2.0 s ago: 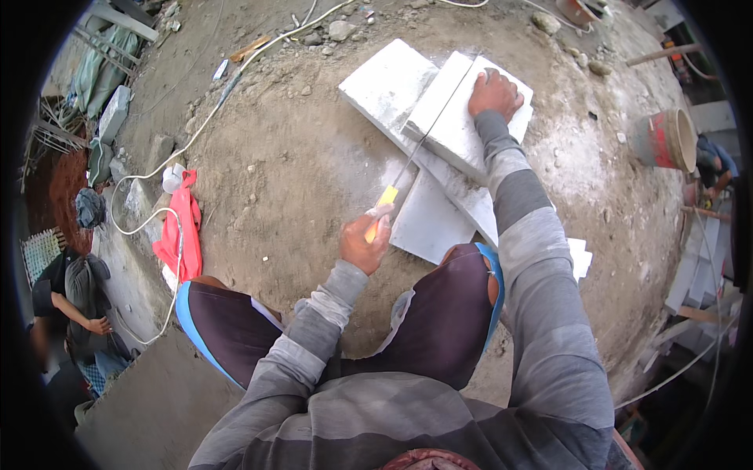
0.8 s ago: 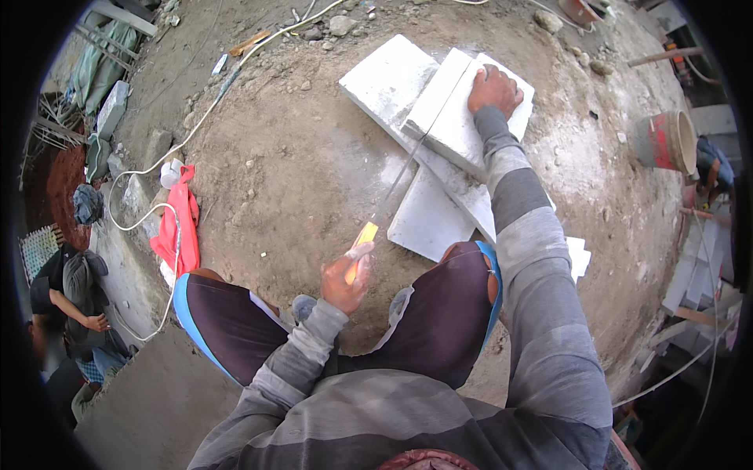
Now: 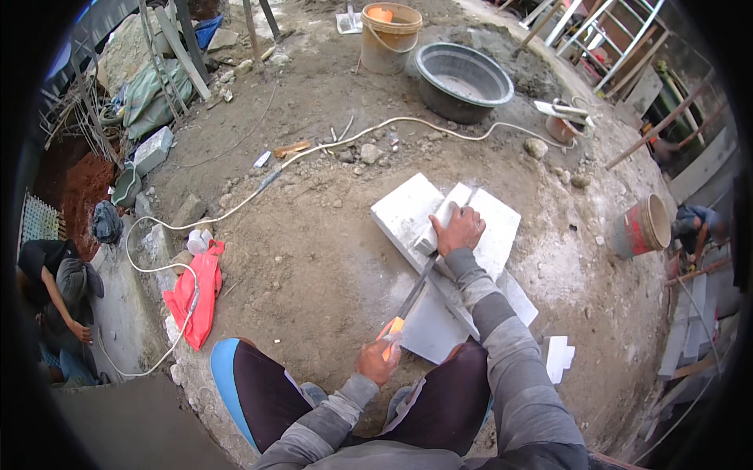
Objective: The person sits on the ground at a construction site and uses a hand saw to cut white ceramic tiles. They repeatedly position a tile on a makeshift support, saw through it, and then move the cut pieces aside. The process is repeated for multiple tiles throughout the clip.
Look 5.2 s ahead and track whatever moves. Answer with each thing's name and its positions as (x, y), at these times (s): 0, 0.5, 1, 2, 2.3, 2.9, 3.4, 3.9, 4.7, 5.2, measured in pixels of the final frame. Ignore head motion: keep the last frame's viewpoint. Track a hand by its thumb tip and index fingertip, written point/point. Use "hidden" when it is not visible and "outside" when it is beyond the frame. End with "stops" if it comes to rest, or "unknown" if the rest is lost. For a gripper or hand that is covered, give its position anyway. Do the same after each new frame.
hand saw with orange-yellow handle: (408, 303) (406, 297) (413, 294) (403, 299) (395, 299) (387, 294) (402, 294) (405, 285) (407, 278) (407, 277)
narrow white block piece: (442, 216) (427, 202) (500, 239) (530, 255) (535, 279) (517, 304) (532, 304) (532, 304) (532, 304) (527, 300)
wide white block: (485, 235) (485, 235) (485, 235) (485, 235) (485, 235) (485, 235) (475, 248) stops
left hand: (395, 346)/(398, 335) (393, 341)/(394, 330) (391, 340)/(393, 329) (385, 339)/(387, 329) (372, 332)/(374, 323) (360, 329)/(361, 318) (375, 335)/(375, 325) (377, 333)/(377, 321) (373, 326)/(374, 315) (376, 326)/(377, 315)
right hand: (431, 221)/(453, 205) (424, 202)/(459, 179) (517, 237)/(502, 238) (537, 253)/(550, 260) (539, 279)/(546, 289) (517, 308)/(521, 313) (486, 271)/(500, 262) (481, 270)/(495, 265) (493, 261)/(516, 239) (504, 302)/(541, 297)

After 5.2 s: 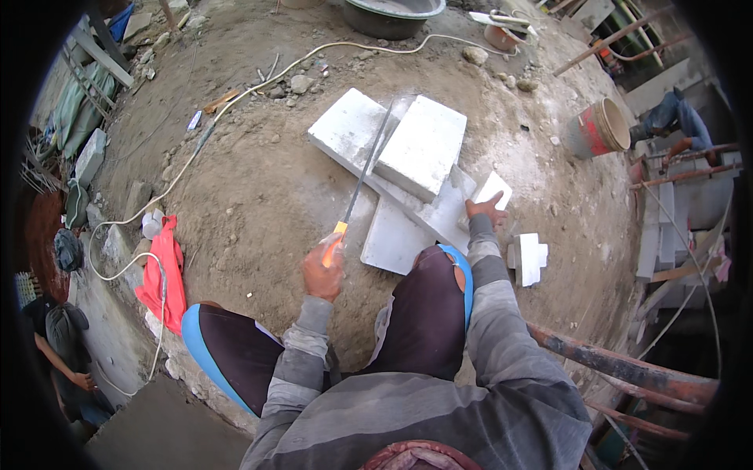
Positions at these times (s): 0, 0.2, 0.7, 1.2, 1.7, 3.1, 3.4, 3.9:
hand saw with orange-yellow handle: (359, 188) (357, 188) (333, 205) (350, 174) (343, 185) (289, 196) stops
narrow white block piece: (491, 196) (490, 193) (495, 189) (481, 204) (497, 212) (444, 190) (429, 161) (430, 158)
left hand: (339, 245)/(338, 235) (340, 245)/(339, 235) (335, 247)/(332, 238) (339, 243)/(336, 233) (337, 280)/(330, 267) (266, 266)/(268, 259) stops
right hand: (467, 202)/(505, 193) (470, 198)/(505, 190) (391, 178)/(378, 140) (472, 180)/(504, 175) (512, 210)/(498, 204) (442, 192)/(469, 194) (416, 168)/(457, 164) (409, 179)/(450, 173)

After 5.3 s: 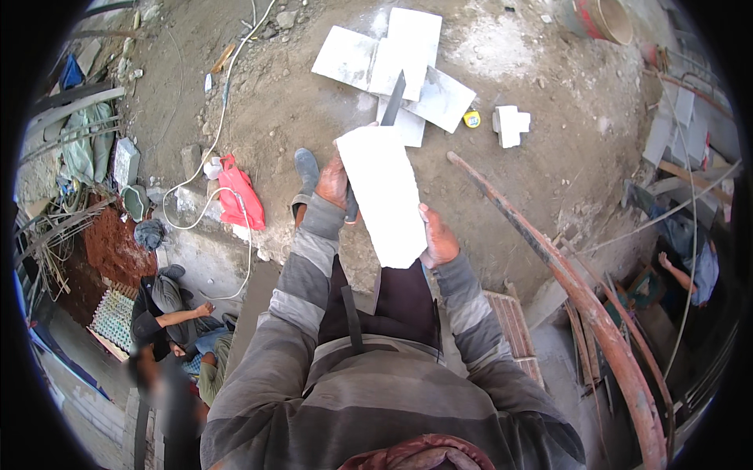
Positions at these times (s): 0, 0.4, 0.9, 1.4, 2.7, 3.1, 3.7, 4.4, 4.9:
hand saw with orange-yellow handle: (391, 108) (394, 123) (396, 118) (275, 107) (385, 82) (386, 78) (383, 83) (365, 105) (377, 101)
narrow white block piece: (384, 194) (398, 212) (410, 217) (420, 87) (409, 68) (409, 67) (410, 66) (403, 66) (405, 64)
left hand: (342, 135)/(371, 126) (347, 153)/(382, 142) (375, 179)/(379, 144) (275, 170)/(268, 162) (382, 143)/(373, 137) (380, 131)/(374, 127) (375, 128)/(372, 123) (358, 151)/(352, 141) (367, 161)/(360, 147)
right hand: (423, 205)/(396, 205) (435, 218)/(415, 213) (448, 245)/(439, 216) (423, 92)/(435, 79) (429, 45)/(431, 49) (429, 45)/(431, 49) (426, 43)/(431, 50) (420, 80)/(403, 60) (425, 50)/(434, 34)

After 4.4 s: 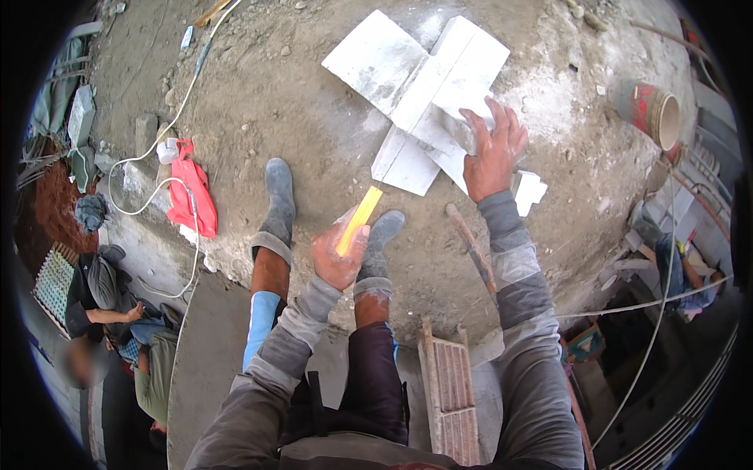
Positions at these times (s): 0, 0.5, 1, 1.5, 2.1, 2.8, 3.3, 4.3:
hand saw with orange-yellow handle: (394, 159) (411, 155) (422, 184) (426, 199) (427, 151) (430, 116) (411, 127) (334, 166)
narrow white block piece: (468, 117) (469, 115) (463, 119) (465, 114) (467, 115) (469, 113) (471, 121) (453, 108)
left hand: (366, 229)/(359, 207) (373, 243)/(368, 218) (373, 297)/(365, 269) (359, 320)/(359, 294) (386, 247)/(381, 223) (403, 189)/(391, 184) (382, 184)/(375, 170) (317, 235)/(311, 220)
right hand: (482, 147)/(473, 111) (508, 110)/(530, 95) (512, 107)/(523, 90) (511, 102)/(521, 88) (512, 104)/(521, 88) (511, 103)/(520, 87) (503, 114)/(514, 107) (437, 121)/(457, 114)

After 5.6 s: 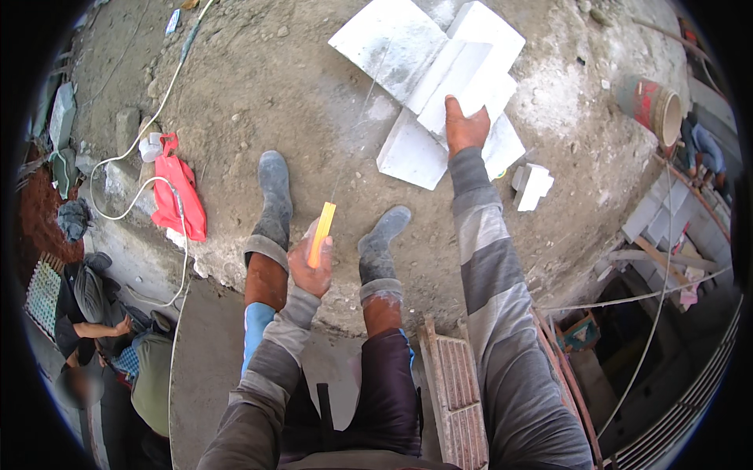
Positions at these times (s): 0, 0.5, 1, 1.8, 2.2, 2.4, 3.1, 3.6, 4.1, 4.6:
hand saw with orange-yellow handle: (342, 164) (343, 165) (348, 156) (348, 156) (349, 158) (348, 158) (349, 157) (345, 187) (357, 285) (395, 257)
narrow white block piece: (464, 89) (463, 90) (465, 89) (471, 85) (469, 86) (468, 85) (462, 91) (457, 84) (479, 74) (470, 58)
left hand: (327, 240)/(319, 222) (329, 239)/(321, 221) (334, 240)/(323, 219) (334, 241)/(324, 222) (334, 242)/(325, 223) (334, 242)/(325, 223) (333, 242)/(323, 222) (341, 272)/(326, 250) (347, 392)/(330, 372) (382, 337)/(371, 315)
right hand: (449, 97)/(463, 92) (447, 95)/(458, 93) (449, 95)/(465, 93) (461, 91)/(475, 96) (459, 95)/(474, 98) (459, 95)/(474, 97) (485, 68)/(511, 52) (475, 62)/(499, 45) (470, 70)/(495, 52) (430, 98)/(457, 65)

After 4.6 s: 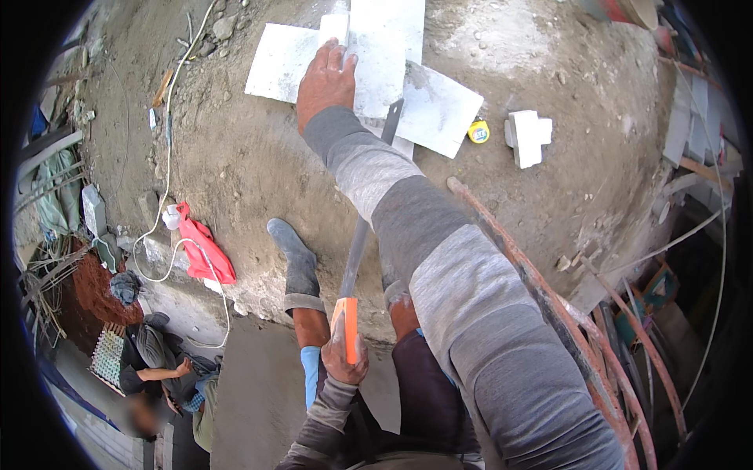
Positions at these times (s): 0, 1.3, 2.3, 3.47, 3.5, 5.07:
hand saw with orange-yellow handle: (355, 253) (363, 223) (372, 219) (298, 275) (295, 268) (276, 157)
narrow white block piece: (333, 41) (332, 38) (332, 38) (345, 65) (361, 68) (375, 53)
left hand: (360, 336)/(341, 314) (395, 257)/(383, 238) (407, 267)/(399, 251) (329, 347)/(329, 339) (327, 343)/(327, 335) (287, 262)/(270, 245)
right hand: (318, 94)/(326, 54) (316, 84)/(323, 49) (318, 78)/(324, 52) (336, 88)/(374, 44) (347, 87)/(393, 47) (365, 64)/(392, 45)

